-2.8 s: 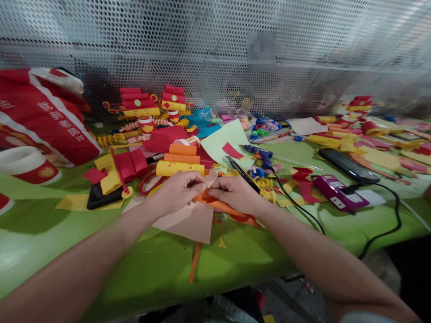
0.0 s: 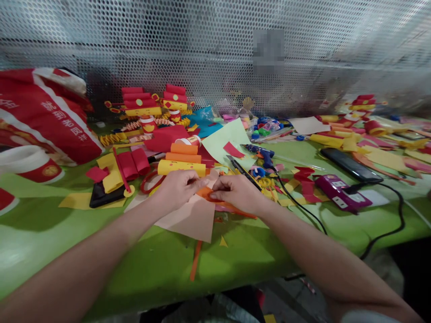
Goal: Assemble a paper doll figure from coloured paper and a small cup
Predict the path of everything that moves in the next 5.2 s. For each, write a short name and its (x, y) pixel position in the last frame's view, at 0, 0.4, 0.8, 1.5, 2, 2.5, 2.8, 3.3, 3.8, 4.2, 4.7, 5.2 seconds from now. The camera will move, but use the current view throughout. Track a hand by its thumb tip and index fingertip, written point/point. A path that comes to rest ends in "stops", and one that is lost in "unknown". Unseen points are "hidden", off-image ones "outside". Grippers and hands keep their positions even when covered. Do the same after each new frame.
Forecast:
orange paper rolled into a thin stick: (226, 206) (225, 206) (225, 206) (225, 205) (224, 211) (228, 214) (226, 213) (227, 204) (226, 201) (224, 202) (227, 201) (215, 185)
left hand: (208, 178)/(193, 194) (204, 182)/(196, 194) (203, 186)/(198, 192) (203, 182)/(194, 189) (202, 183)/(197, 192) (205, 179)/(193, 193) (203, 179)/(193, 193) (199, 182)/(194, 187) (201, 171)/(192, 184) (205, 174)/(200, 185) (206, 176)/(200, 186) (204, 172)/(199, 188)
right hand: (210, 197)/(213, 198) (209, 199)/(208, 200) (208, 202)/(214, 199) (208, 197)/(213, 202) (208, 202)/(212, 202) (207, 200)/(214, 199) (204, 202)/(212, 202) (208, 195)/(211, 198) (206, 191)/(213, 194) (207, 188)/(209, 193) (208, 183)/(209, 194) (209, 183)/(210, 187)

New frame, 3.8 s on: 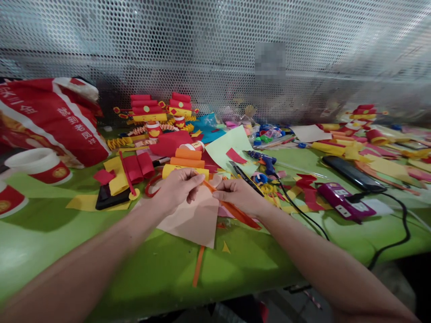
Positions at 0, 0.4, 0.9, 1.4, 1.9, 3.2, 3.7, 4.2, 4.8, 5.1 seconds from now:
orange paper rolled into a thin stick: (230, 206) (228, 207) (231, 206) (218, 190) (228, 208) (221, 196) (228, 207) (225, 204) (220, 199) (219, 203)
left hand: (206, 176)/(197, 189) (210, 179)/(204, 189) (210, 181)/(204, 191) (209, 177)/(203, 192) (210, 181)/(206, 194) (212, 179)/(205, 191) (215, 180)/(208, 192) (213, 181)/(207, 196) (215, 183)/(207, 199) (215, 187)/(206, 203)
right hand: (210, 195)/(217, 199) (211, 193)/(213, 198) (213, 188)/(213, 198) (213, 188)/(213, 191) (211, 191)/(210, 197) (208, 194)/(216, 203) (214, 196)/(212, 208) (211, 196)/(215, 210) (209, 206)/(210, 208) (219, 215)/(209, 212)

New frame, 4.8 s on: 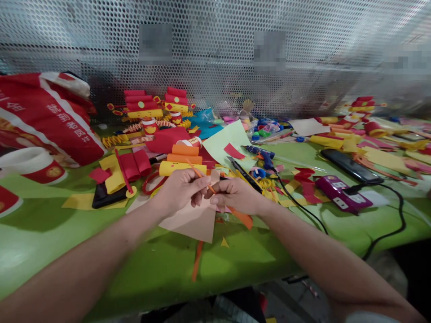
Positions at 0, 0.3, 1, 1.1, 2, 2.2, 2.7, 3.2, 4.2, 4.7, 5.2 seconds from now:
orange paper rolled into a thin stick: (217, 195) (216, 199) (208, 188) (208, 188) (205, 187) (204, 185) (199, 173) (195, 169) stops
left hand: (211, 179)/(204, 194) (211, 182)/(203, 199) (210, 181)/(202, 191) (208, 181)/(201, 191) (208, 176)/(201, 183) (206, 175)/(200, 181) (200, 163)/(195, 172) (207, 172)/(201, 181) (205, 172)/(201, 181) (208, 174)/(203, 181) (209, 173)/(202, 182)
right hand: (206, 202)/(207, 204) (216, 210)/(206, 208) (205, 198)/(216, 205) (206, 200)/(219, 205) (210, 203)/(208, 208) (211, 198)/(216, 207) (208, 187)/(214, 199) (211, 185)/(210, 190) (209, 192)/(209, 193) (214, 189)/(217, 198) (208, 191)/(214, 195)

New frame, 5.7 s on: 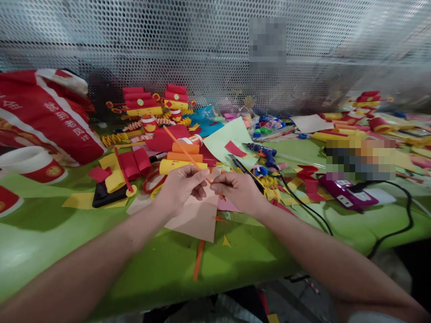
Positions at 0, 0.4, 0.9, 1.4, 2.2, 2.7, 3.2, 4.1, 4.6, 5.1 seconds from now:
orange paper rolled into a thin stick: (194, 163) (194, 165) (191, 162) (191, 162) (183, 163) (183, 157) (209, 178) (185, 198) (184, 190) (184, 189)
left hand: (211, 172)/(203, 182) (212, 175)/(205, 185) (216, 177)/(206, 188) (213, 177)/(207, 187) (216, 180)/(210, 189) (213, 178)/(210, 186) (208, 182)/(207, 187) (204, 181)/(207, 186) (198, 171)/(200, 173) (199, 171)/(200, 172)
right hand: (209, 188)/(213, 192) (209, 192)/(216, 196) (209, 189)/(210, 190) (210, 187)/(215, 191) (212, 186)/(208, 190) (211, 185)/(215, 190) (215, 180)/(216, 183) (231, 161)/(229, 161) (259, 159)/(270, 161) (268, 153)/(271, 153)

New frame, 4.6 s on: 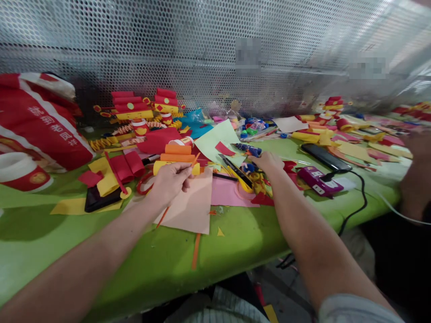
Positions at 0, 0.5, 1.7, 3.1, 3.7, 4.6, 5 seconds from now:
blue hot glue gun: (251, 151) (254, 147) (226, 160) stops
left hand: (192, 171)/(194, 172) (192, 170)/(193, 171) (185, 166)/(188, 170) stops
right hand: (247, 158)/(256, 159) (254, 152)/(257, 152) (218, 173)/(224, 172) (216, 173)/(223, 172) (218, 170)/(225, 171) (219, 173)/(225, 171) (218, 171)/(223, 168)

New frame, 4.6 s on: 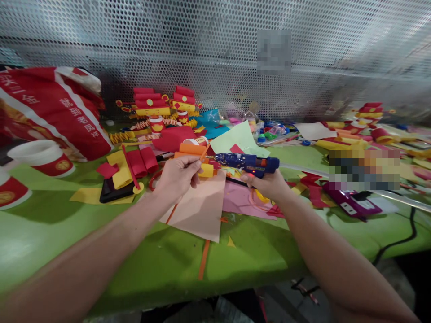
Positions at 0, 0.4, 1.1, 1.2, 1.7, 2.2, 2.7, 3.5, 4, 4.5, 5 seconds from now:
orange paper rolled into a thin stick: (188, 184) (189, 184) (191, 190) (192, 191) (197, 196) (202, 199) (202, 198) (202, 199) (202, 199) (197, 196) (199, 181)
blue hot glue gun: (251, 163) (250, 162) (275, 149) (274, 151) (275, 158) stops
left hand: (201, 164)/(203, 169) (203, 165)/(205, 169) (207, 171)/(208, 176) (208, 172)/(209, 177) (216, 176)/(218, 181) (223, 182)/(221, 193) (222, 183)/(220, 191) (225, 185)/(220, 188) (226, 185)/(221, 187) (221, 180)/(216, 182) (214, 184)/(214, 187)
right hand: (235, 177)/(240, 175) (234, 175)/(238, 172) (269, 151)/(271, 159) (269, 152)/(271, 161) (251, 155)/(249, 154) (225, 178)/(225, 175) (226, 178)/(226, 176) (226, 178)/(226, 177) (225, 180)/(225, 177) (228, 177)/(224, 171) (237, 158)/(246, 176)

